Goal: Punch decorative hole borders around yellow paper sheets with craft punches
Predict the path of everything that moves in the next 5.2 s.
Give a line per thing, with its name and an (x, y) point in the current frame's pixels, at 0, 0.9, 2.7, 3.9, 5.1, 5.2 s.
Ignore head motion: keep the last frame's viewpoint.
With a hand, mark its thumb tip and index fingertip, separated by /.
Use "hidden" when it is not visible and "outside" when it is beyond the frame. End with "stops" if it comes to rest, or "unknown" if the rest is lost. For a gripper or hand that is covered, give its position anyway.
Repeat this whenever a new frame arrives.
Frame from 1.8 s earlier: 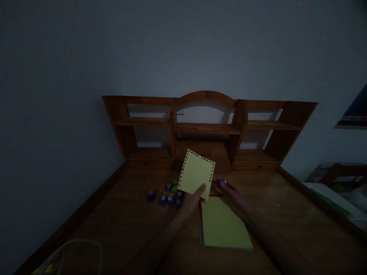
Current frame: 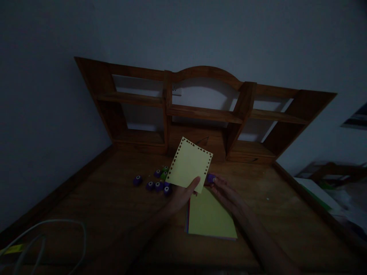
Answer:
yellow paper sheet with punched border: (190, 164) (191, 164) (191, 164) (195, 166) (200, 171) (200, 171)
left hand: (199, 178)/(196, 171) (201, 180)/(195, 170) (198, 178)/(194, 188) (199, 180)/(197, 189) (203, 181)/(201, 189) (204, 182)/(201, 191)
right hand: (214, 181)/(211, 175) (213, 180)/(209, 176) (213, 179)/(209, 178) (209, 183)/(207, 179) (207, 186)/(209, 182) (207, 186)/(209, 182)

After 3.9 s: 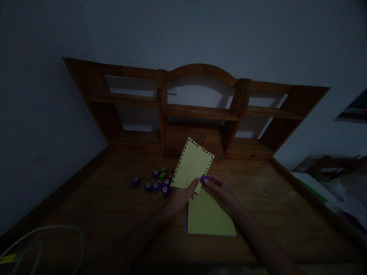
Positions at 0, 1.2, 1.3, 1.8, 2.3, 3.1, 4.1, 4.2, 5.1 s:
yellow paper sheet with punched border: (193, 165) (198, 170) (198, 170) (198, 171) (194, 168) (193, 167) (197, 173) stops
left hand: (197, 179)/(196, 188) (201, 180)/(200, 188) (202, 181)/(200, 190) (202, 182)/(199, 195) (200, 183)/(198, 187) (198, 181)/(193, 193) (204, 184)/(201, 192) (204, 184)/(201, 191) (208, 187)/(203, 196)

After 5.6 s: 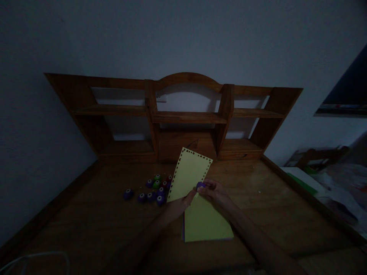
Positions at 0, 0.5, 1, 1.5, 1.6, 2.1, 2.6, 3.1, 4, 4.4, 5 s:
yellow paper sheet with punched border: (190, 173) (186, 174) (184, 169) (186, 169) stops

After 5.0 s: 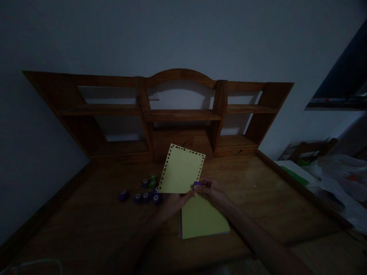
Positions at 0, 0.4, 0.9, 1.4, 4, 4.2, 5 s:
yellow paper sheet with punched border: (182, 170) (182, 166) (180, 166) (180, 166) (172, 158) (171, 157) (167, 154)
purple craft punch: (197, 185) (198, 182) (199, 179) (203, 175) (202, 176) (200, 177) (181, 185)
left hand: (193, 191)/(193, 191) (189, 185)/(191, 194) (185, 181)/(187, 193) (184, 180)/(186, 194) (172, 170)/(173, 170) (171, 170)/(170, 174) (164, 167)/(163, 176)
right hand: (196, 188)/(196, 184) (195, 185)/(196, 182) (197, 182)/(197, 178) (208, 169)/(200, 176) (206, 171)/(201, 176) (203, 174)/(201, 175) (180, 185)/(180, 181)

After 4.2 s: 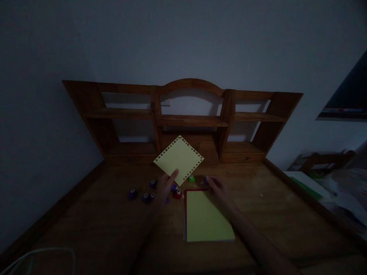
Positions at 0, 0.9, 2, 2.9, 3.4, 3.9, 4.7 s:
yellow paper sheet with punched border: (179, 160) (175, 156) (150, 161) (152, 162) (162, 162) (175, 164) (178, 162)
purple craft punch: (206, 182) (188, 188) (176, 185) (176, 185) hidden hidden hidden
red craft punch: (177, 193) (177, 193) (177, 195) (177, 195) (194, 180) (198, 176) (193, 181)
left hand: (179, 173)/(178, 176) (172, 169)/(171, 178) (155, 166)/(160, 171) (158, 167)/(160, 172) (173, 170)/(173, 173) (186, 178)/(182, 171) (185, 180)/(182, 177)
right hand: (209, 178)/(207, 179) (187, 188)/(187, 184) (176, 200)/(177, 195) (171, 204)/(174, 197) (197, 177)/(193, 178) (199, 178)/(199, 176) (194, 182)/(193, 179)

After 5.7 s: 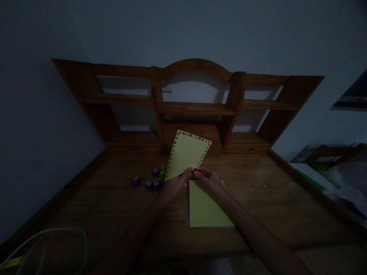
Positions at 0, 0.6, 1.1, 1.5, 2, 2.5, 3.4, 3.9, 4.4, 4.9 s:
yellow paper sheet with punched border: (187, 154) (188, 155) (189, 155) (186, 153) (186, 154) (183, 155) (182, 156) (182, 156) (176, 153) (177, 153)
left hand: (191, 172)/(187, 166) (191, 171)/(187, 167) (192, 171)/(191, 168) (192, 171)/(191, 165) (189, 168)/(186, 162) (188, 168)/(185, 163) (189, 168)/(183, 159) (187, 169)/(184, 163) (186, 166)/(184, 163) (187, 166)/(184, 161)
right hand: (197, 173)/(195, 171) (197, 173)/(196, 172) (197, 174)/(196, 172) (197, 174)/(196, 174) (195, 175)/(195, 172) (198, 173)/(197, 168) (198, 172)/(199, 167) stops

